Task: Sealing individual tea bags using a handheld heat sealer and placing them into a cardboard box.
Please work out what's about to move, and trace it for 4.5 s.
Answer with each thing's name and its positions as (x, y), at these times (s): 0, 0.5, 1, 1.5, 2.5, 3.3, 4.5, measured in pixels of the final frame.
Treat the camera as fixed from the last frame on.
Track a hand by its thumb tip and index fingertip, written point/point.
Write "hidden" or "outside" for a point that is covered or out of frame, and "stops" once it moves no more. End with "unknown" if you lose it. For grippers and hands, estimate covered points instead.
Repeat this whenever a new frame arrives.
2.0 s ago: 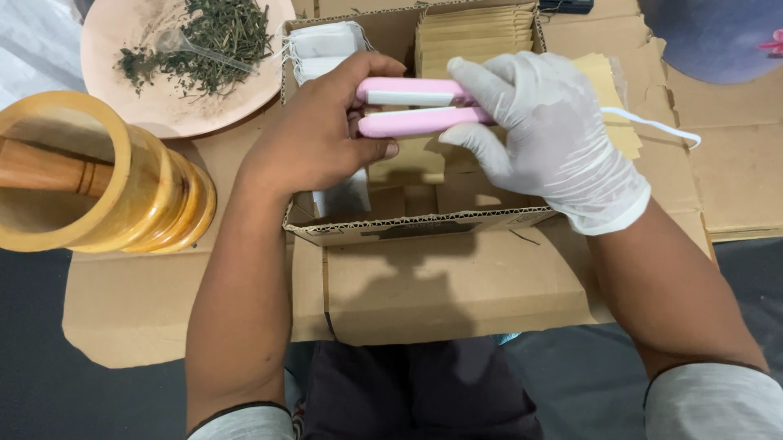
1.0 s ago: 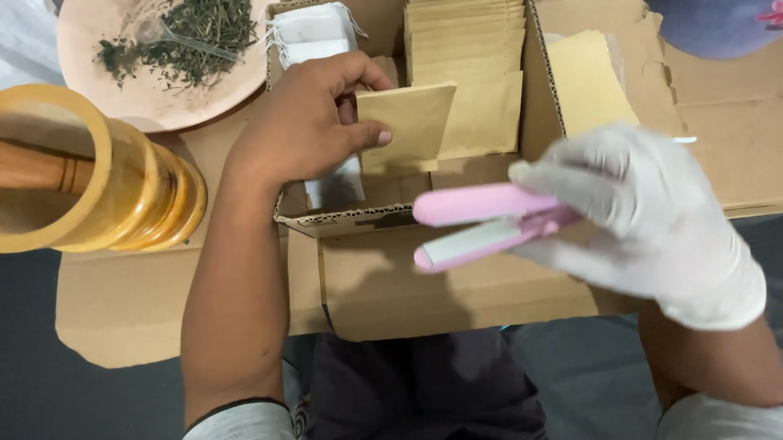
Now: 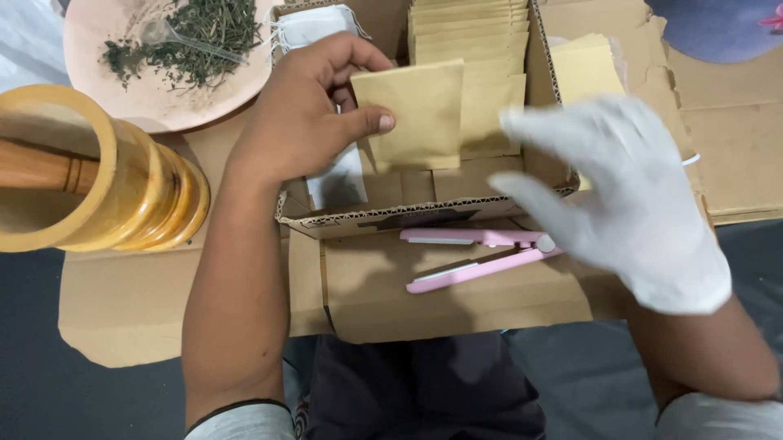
kraft paper pouch: (414, 116) (427, 93) (471, 123) (468, 137) stops
white tea bag: (338, 181) (338, 181) (338, 181) (338, 181) (338, 181) (338, 181) (331, 166)
left hand: (389, 121)/(387, 79) (389, 127)/(384, 76) (396, 152)/(419, 99) (392, 153)/(419, 122) (401, 148)/(415, 121) (369, 107)/(378, 94) (327, 144)/(317, 146)
right hand: (499, 176)/(511, 122) (471, 87)/(436, 71) (496, 88)/(463, 86) (496, 109)/(476, 68) (449, 143)/(438, 113) (411, 154)/(385, 118) (366, 160)/(362, 128)

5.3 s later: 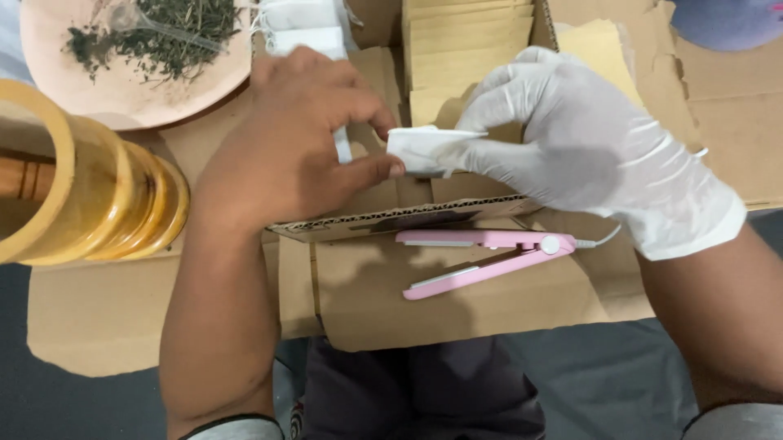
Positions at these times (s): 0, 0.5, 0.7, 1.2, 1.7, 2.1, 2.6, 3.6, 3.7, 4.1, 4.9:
pink handheld heat sealer: (488, 254) (488, 254) (483, 257) (516, 282) (485, 30) (461, 49) (479, 53) (466, 60) (461, 65) (459, 76) (442, 48)
white tea bag: (426, 150) (425, 145) (422, 145) (423, 146) (420, 136) (406, 120) (401, 115) (402, 102) (399, 108) (394, 123) (390, 98)
left hand: (406, 171)/(388, 147) (407, 171)/(376, 175) (402, 173)/(369, 173) (405, 175)/(380, 175) (401, 156)/(365, 161) (389, 136)/(375, 148) (387, 118)/(363, 128) (385, 119)/(361, 131) (384, 121)/(358, 128) (381, 125)/(373, 122) (375, 108)/(361, 108)
right hand: (429, 160)/(431, 173) (497, 235)/(547, 264) (485, 280)/(513, 249) (531, 287)/(527, 268) (491, 66)/(428, 10) (427, 89)/(427, 16) (434, 92)/outside (422, 110)/(443, 1) (421, 112)/(447, 10) (413, 123)/(438, 25) (416, 79)/outside

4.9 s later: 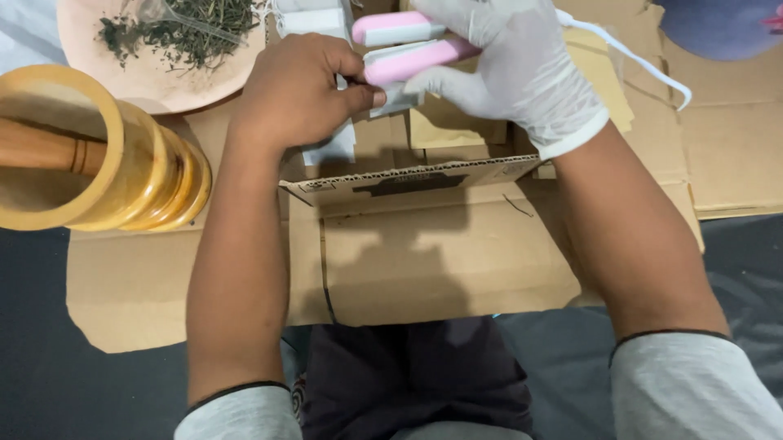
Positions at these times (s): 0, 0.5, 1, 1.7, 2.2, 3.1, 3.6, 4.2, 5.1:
pink handheld heat sealer: (440, 44) (447, 50) (442, 54) (440, 60) (440, 61) (446, 57) (439, 50) stops
white tea bag: (394, 88) (396, 93) (393, 97) (396, 100) (395, 103) (402, 103) (394, 93) (398, 92) (397, 87)
left hand: (381, 97)/(369, 96) (381, 97)/(362, 100) (379, 104)/(370, 102) (385, 106)/(376, 101) (382, 107)/(374, 102) (409, 97)/(406, 77) (399, 78)/(394, 58) (397, 115)/(387, 98) (404, 121)/(415, 99)
right hand: (417, 72)/(414, 2) (411, 88)/(422, 2) (409, 98)/(426, 12) (404, 92)/(424, 28) (404, 87)/(425, 32) (402, 100)/(435, 45) (417, 65)/(443, 24) (414, 76)/(464, 47) (410, 73)/(466, 50)

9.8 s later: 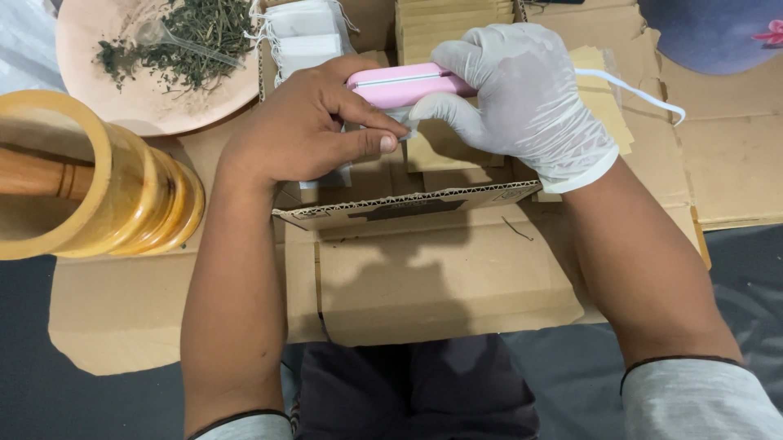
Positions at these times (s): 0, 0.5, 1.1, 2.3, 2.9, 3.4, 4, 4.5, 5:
pink handheld heat sealer: (437, 82) (436, 82) (442, 74) (511, 173) (485, 252) (470, 257) (469, 254) (475, 248) (475, 248)
white tea bag: (393, 116) (392, 116) (389, 114) (392, 120) (393, 121) (393, 128) stops
left hand: (399, 146)/(410, 130) (397, 145)/(408, 130) (372, 113)/(354, 46) (372, 120)/(379, 76) (373, 120)/(378, 88) (381, 118)/(376, 115) (381, 127)/(375, 122) stops
right hand: (407, 103)/(454, 78) (407, 106)/(453, 77) (414, 104)/(449, 54) (489, 231)/(496, 123) (466, 279)/(470, 210) (445, 287)/(453, 225) (452, 292)/(457, 219) (589, 103)/(627, 75) (564, 126)/(603, 98)

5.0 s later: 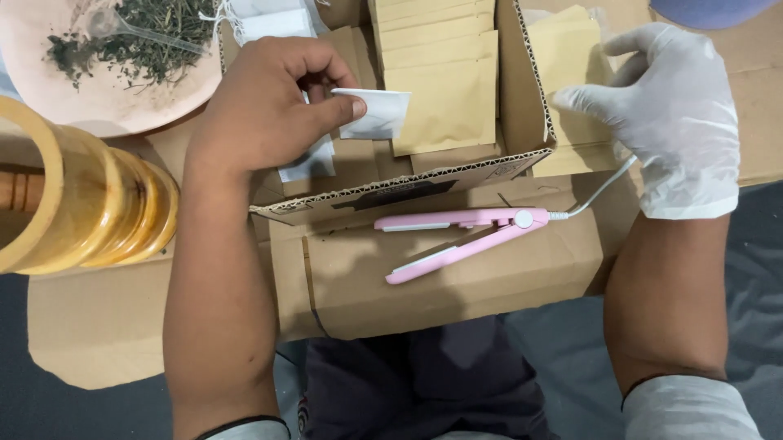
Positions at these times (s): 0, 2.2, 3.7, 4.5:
white tea bag: (373, 114) (386, 117) (383, 99) (401, 31)
kraft paper pouch: (575, 76) (412, 13) (375, 60) (392, 109)
left hand: (359, 107)/(350, 104) (370, 110)/(366, 106) (362, 82)/(354, 79) (355, 81)/(358, 76)
right hand: (557, 96)/(597, 62) outside (405, 76)/(393, 55) outside/(433, 13)

